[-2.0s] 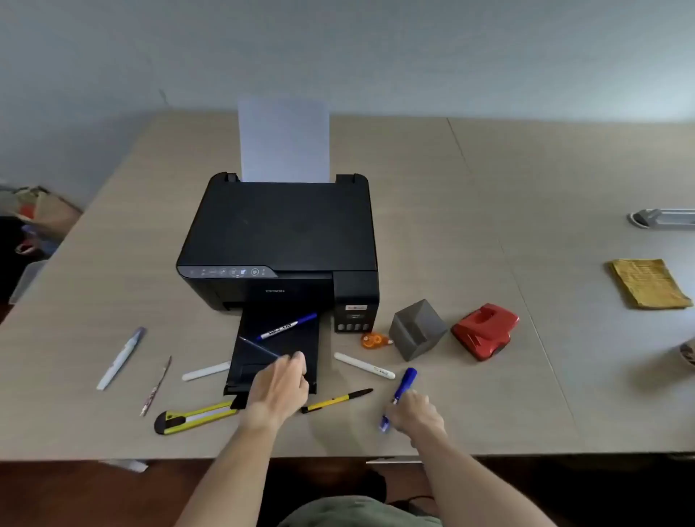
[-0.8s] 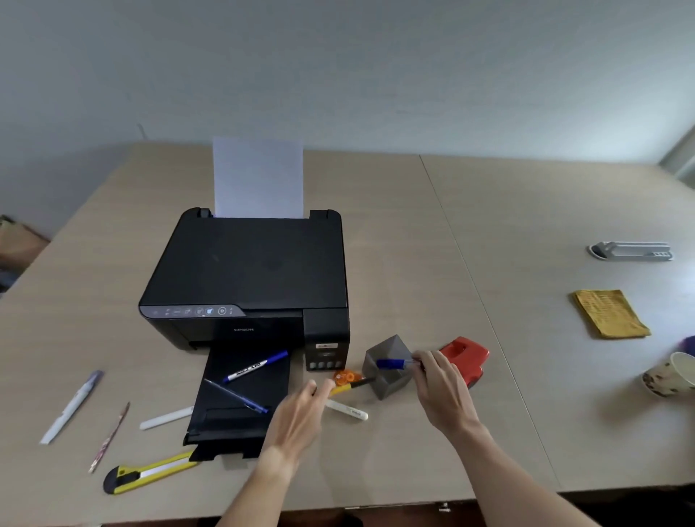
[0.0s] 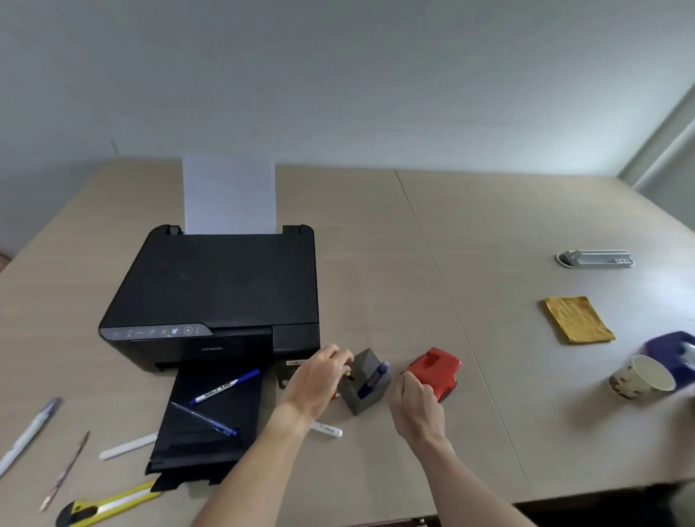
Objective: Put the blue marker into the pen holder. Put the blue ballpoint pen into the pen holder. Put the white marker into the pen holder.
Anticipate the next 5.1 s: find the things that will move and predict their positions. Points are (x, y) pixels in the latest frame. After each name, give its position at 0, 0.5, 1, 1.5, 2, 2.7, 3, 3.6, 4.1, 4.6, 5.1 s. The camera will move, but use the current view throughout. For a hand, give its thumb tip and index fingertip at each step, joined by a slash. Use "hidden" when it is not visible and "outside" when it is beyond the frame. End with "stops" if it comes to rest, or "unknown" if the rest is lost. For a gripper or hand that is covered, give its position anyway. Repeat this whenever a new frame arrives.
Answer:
blue ballpoint pen: (204, 419) (204, 419) (211, 425) (257, 410) (313, 397) (331, 370) (350, 372) hidden hidden hidden hidden
white marker: (324, 428) (324, 428) (297, 427) (309, 428) (326, 412) (372, 383) (376, 375) stops
white pen with blue cap: (225, 387) (225, 387) (225, 387) (225, 387) (225, 387) (225, 387) (225, 387) (225, 387) (231, 387) (247, 408) (312, 389)
orange correction tape: (323, 395) (323, 395) (323, 395) (323, 395) (323, 395) (323, 395) (323, 395) (323, 395) (310, 409) (303, 428) (365, 372)
left hand: (348, 364)/(350, 359) (277, 403)/(283, 400) (197, 453)/(205, 434) (243, 414)/(243, 420) (290, 405)/(301, 398) (320, 360)/(323, 345) (344, 352)/(350, 346) (236, 394)/(240, 400) (203, 424)/(199, 411) (204, 438)/(215, 424) (290, 382)/(296, 393)
right hand: (404, 384)/(400, 397) (355, 440)/(358, 443) (318, 434)/(316, 417) (331, 433)/(323, 423) (339, 401)/(334, 397) (389, 373)/(385, 356) (398, 385)/(400, 396) (327, 425)/(324, 408) (329, 422)/(318, 400) (304, 434)/(300, 410) (354, 376)/(368, 369)

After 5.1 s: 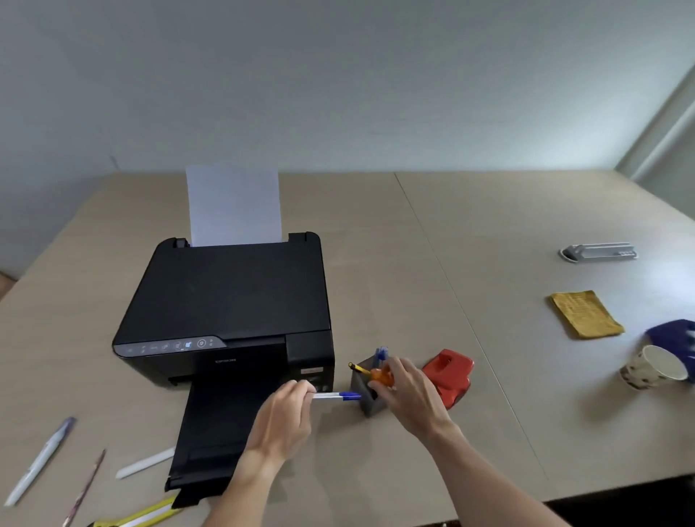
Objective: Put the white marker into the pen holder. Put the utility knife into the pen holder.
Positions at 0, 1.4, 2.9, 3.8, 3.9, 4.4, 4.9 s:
white pen with blue cap: (329, 396) hidden (355, 361) stops
white highlighter with pink end: (146, 463) (146, 463) (148, 460) (185, 419) (221, 408) (369, 372) (374, 366)
yellow utility knife: (138, 516) hidden (149, 516) (76, 465) (111, 440) (324, 379) (351, 362)
left hand: (307, 390)/(313, 401) (375, 370)/(393, 344) outside/(111, 526) (30, 481)/(42, 452) (61, 456)/(77, 429) (301, 366)/(315, 355) (342, 350)/(349, 330)
right hand: (371, 381)/(384, 373) (377, 438)/(387, 450) (175, 466)/(166, 458) (201, 428)/(185, 413) (235, 425)/(223, 408) (397, 387)/(385, 379) (408, 377)/(385, 354)

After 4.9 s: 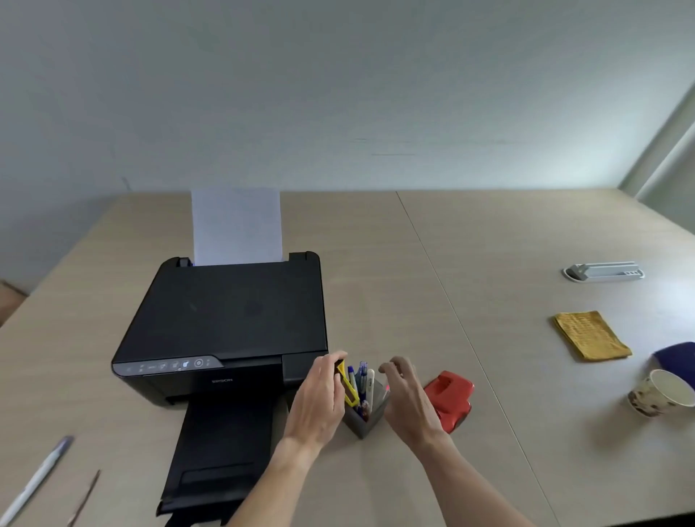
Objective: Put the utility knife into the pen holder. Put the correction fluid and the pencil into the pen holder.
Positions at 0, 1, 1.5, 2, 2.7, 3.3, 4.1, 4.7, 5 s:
white highlighter with pink end: (370, 388) (375, 386) (375, 386) (375, 386) (375, 386) (375, 386) (375, 386) (375, 386) (372, 373)
white correction fluid pen: (36, 480) (36, 480) (41, 470) (53, 478) (81, 419) (290, 403) (356, 375) (362, 382) (360, 374)
patterned pencil: (84, 501) (84, 501) (84, 501) (80, 491) (162, 439) (263, 415) (382, 388) stops
left hand: (336, 372)/(344, 352) (243, 422)/(254, 421) (16, 498)/(21, 485) (6, 502)/(14, 489) (80, 412)/(79, 419) (292, 375)/(298, 370) (358, 361)/(359, 357) (359, 380)/(361, 384) (378, 401)/(370, 396)
right hand: (404, 400)/(381, 376) (298, 434)/(307, 454) (102, 461)/(118, 459) (62, 491)/(92, 479) (159, 426)/(158, 436) (363, 391)/(364, 385) (404, 413)/(402, 393) (349, 419)/(385, 371) (384, 419)/(384, 372)

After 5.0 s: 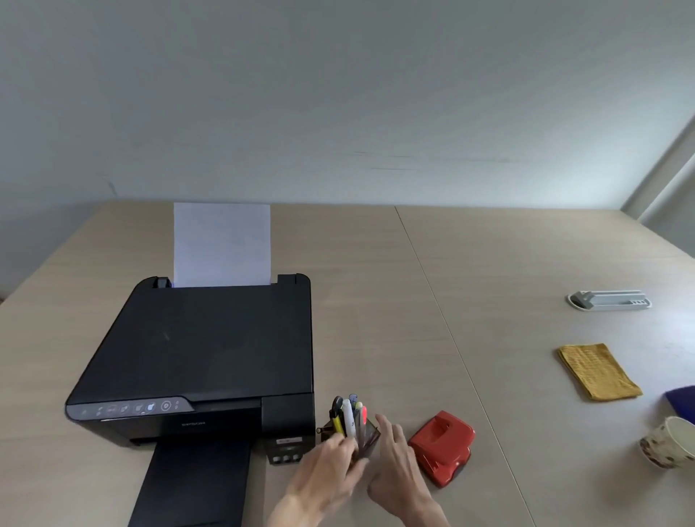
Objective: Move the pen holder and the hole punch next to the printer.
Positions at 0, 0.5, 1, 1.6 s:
yellow and black pen: hidden (342, 389) (346, 338) (333, 300)
white highlighter with pink end: (363, 419) (378, 398) (376, 350) (359, 311)
yellow utility knife: (337, 419) (354, 391) (355, 341) (341, 305)
white correction fluid pen: (349, 419) (364, 392) (364, 341) (349, 303)
gray mesh pen holder: (354, 441) (366, 415) (363, 370) (348, 333)
red hole punch: (442, 447) (438, 448) (432, 414) (393, 334)
left hand: (368, 454)/(359, 446) (351, 426)/(356, 408) (342, 368)/(352, 351) (333, 325)/(340, 320)
right hand: (374, 473)/(376, 416) (452, 460)/(446, 439) (432, 404)/(432, 408) (390, 323)/(394, 319)

